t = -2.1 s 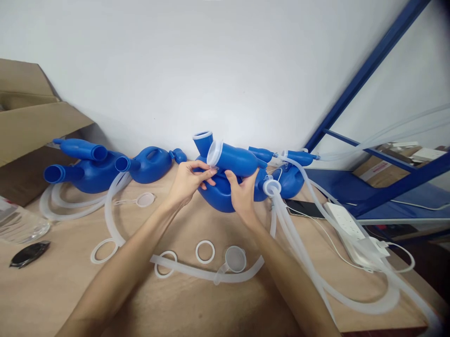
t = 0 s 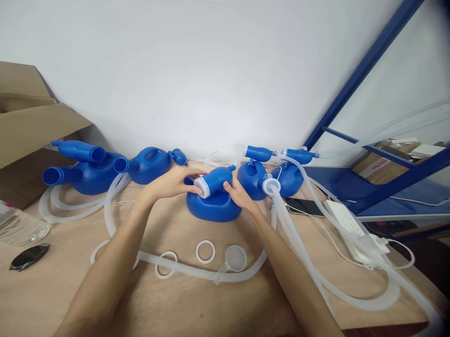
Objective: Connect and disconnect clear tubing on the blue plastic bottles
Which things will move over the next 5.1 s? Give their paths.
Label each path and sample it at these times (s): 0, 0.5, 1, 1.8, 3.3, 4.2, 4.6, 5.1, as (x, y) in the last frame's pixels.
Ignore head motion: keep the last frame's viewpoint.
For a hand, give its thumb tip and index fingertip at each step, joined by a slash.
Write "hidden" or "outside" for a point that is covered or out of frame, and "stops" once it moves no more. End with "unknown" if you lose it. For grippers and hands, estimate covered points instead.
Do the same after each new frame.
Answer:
blue plastic urinal bottle with nozzle: (213, 198) (223, 197) stops
clear tube with screw cap: (176, 267) (176, 267) (174, 266) (172, 267) (151, 265) (111, 270) (119, 264) (113, 261)
left hand: (206, 191)/(211, 175) (196, 180)/(196, 172) (150, 197)/(144, 188) (205, 164)/(207, 157) (201, 175)/(197, 160) (207, 173)/(202, 159) (208, 172)/(204, 160) (207, 175)/(203, 168)
right hand: (222, 182)/(220, 166) (237, 177)/(231, 169) (242, 175)/(235, 166) (243, 179)/(233, 172) (235, 174)/(232, 167) (237, 174)/(233, 170) stops

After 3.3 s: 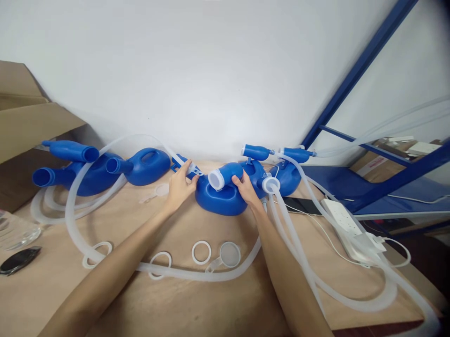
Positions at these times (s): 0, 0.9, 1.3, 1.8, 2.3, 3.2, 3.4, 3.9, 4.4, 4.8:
clear tube with screw cap: (144, 268) (103, 273) (110, 268) (105, 264) (107, 264) (94, 273) stops
left hand: (197, 175)/(193, 159) (203, 173)/(198, 159) (205, 172)/(200, 160) (203, 174)/(200, 168) (196, 171)/(196, 171) (208, 177)/(206, 179) (207, 178)/(208, 179) (205, 180)/(206, 180) stops

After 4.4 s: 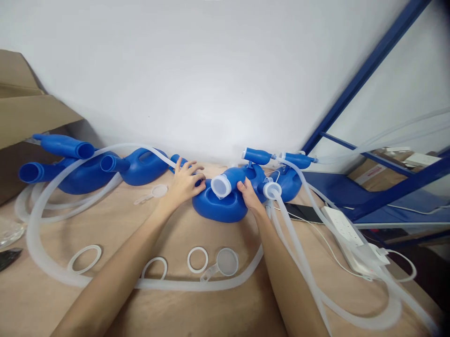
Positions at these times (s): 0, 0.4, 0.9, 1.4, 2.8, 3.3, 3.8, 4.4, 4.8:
blue plastic urinal bottle with nozzle: (219, 199) (218, 200) (217, 201) (216, 200) (204, 204) (191, 211) stops
clear tube with screw cap: (80, 281) (80, 281) (74, 282) (75, 281) (128, 290) (127, 291) (124, 317) (137, 302) (144, 301)
left hand: (204, 180)/(204, 182) (203, 181)/(202, 182) (200, 181)/(200, 182) (199, 181)/(198, 182) (204, 199)/(210, 169) (190, 220)/(203, 183) (183, 208)/(201, 181) (191, 202)/(200, 180) (197, 201)/(204, 180)
right hand: (236, 179)/(229, 173) (235, 180)/(229, 174) (233, 181)/(229, 177) (232, 181)/(226, 174) (230, 196)/(234, 197) (256, 213)/(264, 208) (238, 195)/(229, 185) (223, 177)/(234, 191) (219, 178)/(226, 193)

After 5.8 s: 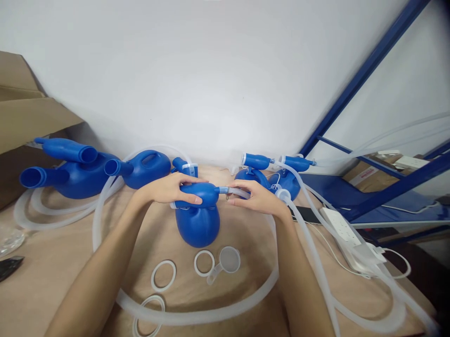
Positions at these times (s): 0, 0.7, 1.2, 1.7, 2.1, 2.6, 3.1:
clear tube with screw cap: (162, 317) (162, 321) (162, 323) (163, 322) (163, 327) stops
left hand: (204, 202)/(209, 184) (204, 200)/(208, 185) (202, 199)/(207, 184) (202, 199)/(206, 183) (201, 197)/(204, 183) (201, 197)/(203, 180) (200, 196)/(201, 180)
right hand: (225, 198)/(222, 192) (222, 191)/(211, 180) (220, 192)/(221, 172) (222, 195)/(218, 184) (217, 192)/(213, 180) (216, 192)/(215, 183) (215, 193)/(216, 183)

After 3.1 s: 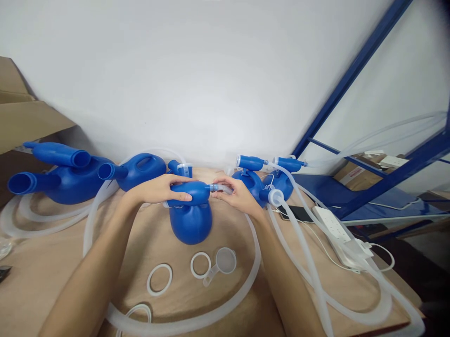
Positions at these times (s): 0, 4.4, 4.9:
blue plastic urinal bottle with nozzle: (191, 215) (208, 157) (210, 168)
clear tube with screw cap: (158, 330) (200, 208) (199, 214)
left hand: (195, 198)/(196, 182) (193, 169)/(186, 161) (188, 178)/(185, 170)
right hand: (210, 194)/(211, 184) (210, 152)/(221, 152) (223, 164)/(220, 160)

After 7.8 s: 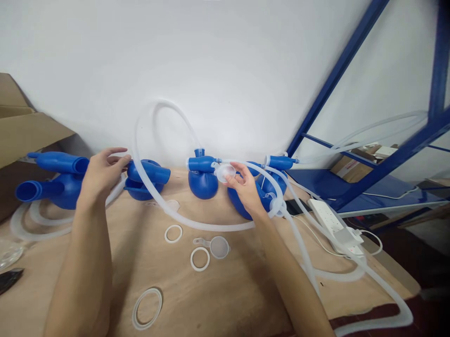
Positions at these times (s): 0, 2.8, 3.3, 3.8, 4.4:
blue plastic funnel attachment: (149, 174) hidden hidden (151, 219) (149, 202)
clear tube with screw cap: (264, 175) hidden hidden (225, 163) (227, 175)
right hand: (225, 174)/(229, 163) (238, 202)/(237, 184) (205, 198)/(209, 176) (182, 183)/(181, 155) (190, 205)/(198, 202)

